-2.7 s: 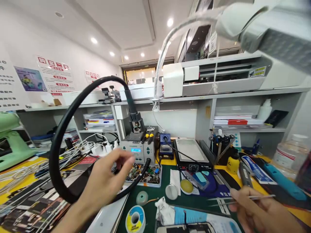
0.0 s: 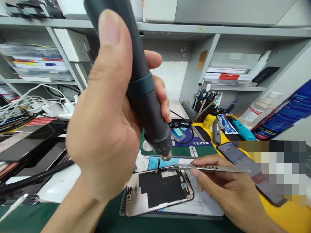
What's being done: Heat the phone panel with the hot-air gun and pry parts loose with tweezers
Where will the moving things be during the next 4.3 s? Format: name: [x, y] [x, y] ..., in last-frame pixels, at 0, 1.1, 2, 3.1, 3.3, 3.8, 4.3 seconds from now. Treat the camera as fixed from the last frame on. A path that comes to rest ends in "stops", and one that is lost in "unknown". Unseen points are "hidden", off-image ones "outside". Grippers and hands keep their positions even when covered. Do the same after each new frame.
black hot-air gun with hose: [140, 83] [162, 95] [166, 100] [175, 107] [179, 112] [179, 118] [179, 117]

